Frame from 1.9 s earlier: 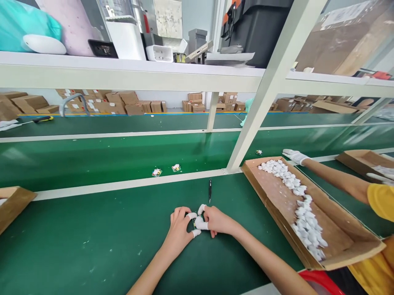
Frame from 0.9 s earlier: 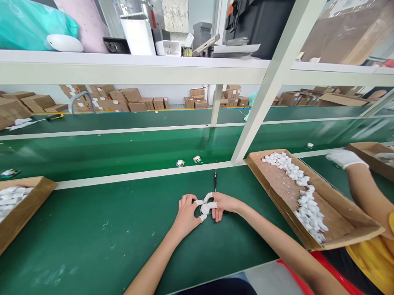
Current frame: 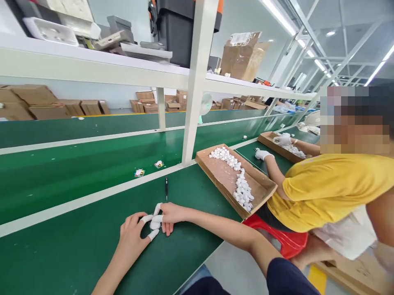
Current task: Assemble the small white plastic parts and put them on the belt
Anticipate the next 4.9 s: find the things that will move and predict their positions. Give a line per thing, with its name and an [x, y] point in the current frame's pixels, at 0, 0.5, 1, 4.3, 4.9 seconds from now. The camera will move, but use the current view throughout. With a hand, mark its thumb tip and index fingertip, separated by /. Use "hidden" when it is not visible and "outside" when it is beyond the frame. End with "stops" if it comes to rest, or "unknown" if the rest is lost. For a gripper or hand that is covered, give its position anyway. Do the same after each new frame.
small green circuit board: [153, 225] [155, 225] [153, 230] [74, 202] [74, 202]
small white plastic cover: [155, 224] [156, 223] [155, 229] [77, 199] [77, 199]
small green circuit board: hidden hidden hidden outside [21, 223]
right hand: [160, 224]/[158, 224] [158, 230]/[159, 221] [156, 228]/[158, 225] [123, 183]/[126, 182] [19, 227]/[19, 227]

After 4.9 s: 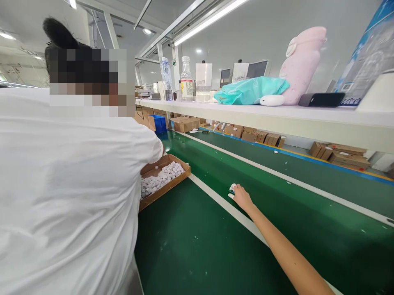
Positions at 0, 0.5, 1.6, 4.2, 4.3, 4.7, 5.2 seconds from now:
small green circuit board: [233, 188] [264, 243] hidden outside outside outside outside
right hand: [235, 193]/[233, 192] [269, 247]/[263, 240] unknown

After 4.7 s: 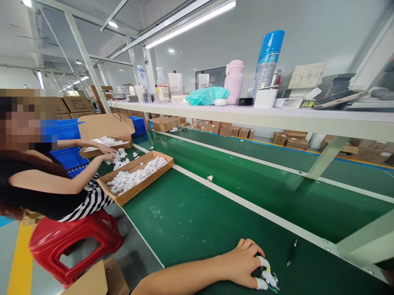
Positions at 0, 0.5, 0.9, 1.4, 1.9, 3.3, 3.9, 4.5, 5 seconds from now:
small green circuit board: [270, 279] [268, 269] [272, 267] [275, 276] [275, 270] [270, 276] [274, 279] stops
small white plastic cover: hidden hidden outside outside hidden [276, 284] stops
left hand: [265, 293]/[267, 268] [259, 277]/[274, 263] [268, 272]/[271, 259] [271, 283]/[276, 273] [268, 275]/[272, 262] [266, 278]/[270, 272] [269, 283]/[273, 274] [271, 289]/[273, 275] [270, 292]/[273, 275]

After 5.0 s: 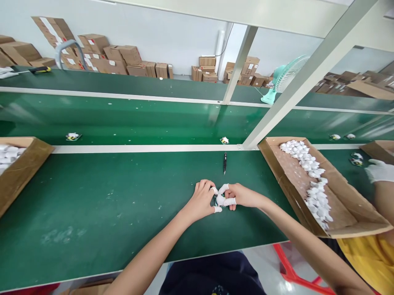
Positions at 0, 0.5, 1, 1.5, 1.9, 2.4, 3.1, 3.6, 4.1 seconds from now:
small white plastic cover: [220, 200] [221, 200] [219, 200] [220, 199] [219, 199] [214, 194] [218, 194] stops
left hand: [218, 208]/[217, 197] [219, 208]/[217, 197] [217, 206]/[216, 197] [216, 205]/[216, 197] [216, 204]/[216, 195] [215, 198]/[215, 190] [213, 197]/[214, 189] [213, 197]/[213, 189] [216, 200]/[216, 191]
right hand: [224, 205]/[223, 200] [226, 206]/[226, 201] [223, 205]/[225, 204] [222, 202]/[223, 203] [220, 200]/[221, 201] [218, 197]/[219, 194] [219, 197]/[221, 193] stops

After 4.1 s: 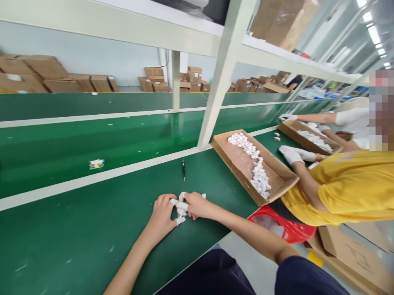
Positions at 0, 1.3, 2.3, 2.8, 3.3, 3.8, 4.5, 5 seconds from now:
small green circuit board: [181, 211] [170, 224] [166, 229] [165, 228] [93, 171] [157, 157] stops
small white plastic cover: [182, 210] [164, 231] [157, 239] [150, 242] [83, 172] [156, 155] stops
small green circuit board: [96, 165] [96, 165] [96, 165] [96, 165] [96, 165] [155, 146] [181, 237] [169, 228]
left hand: [180, 216]/[178, 206] [183, 223]/[178, 212] [180, 225]/[176, 214] [181, 222]/[173, 209] [160, 208]/[162, 209] [165, 208]/[168, 209] [175, 224]/[176, 202] [175, 222]/[179, 210]
right hand: [185, 208]/[185, 207] [186, 211]/[184, 211] [186, 220]/[187, 217] [187, 213]/[186, 212] [134, 165]/[137, 161] [170, 150]/[172, 147] [192, 202]/[187, 196] [203, 201]/[199, 202]

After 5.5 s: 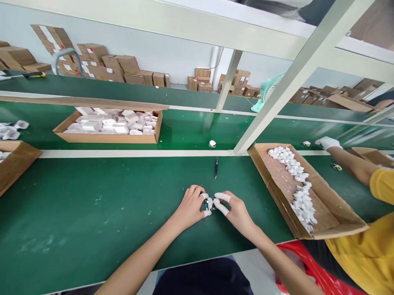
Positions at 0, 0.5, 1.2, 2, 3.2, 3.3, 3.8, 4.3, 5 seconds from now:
small green circuit board: [209, 204] [205, 201] [203, 203] [200, 207] [207, 203] stops
small white plastic cover: [217, 202] [211, 202] [209, 204] stops
right hand: [218, 203]/[214, 197] [215, 207]/[217, 204] [213, 205]/[212, 201] [205, 202]/[209, 202] [213, 209]/[213, 202] [214, 209]/[213, 202] [213, 207]/[210, 200] [208, 201]/[212, 203] [207, 216]/[210, 208]

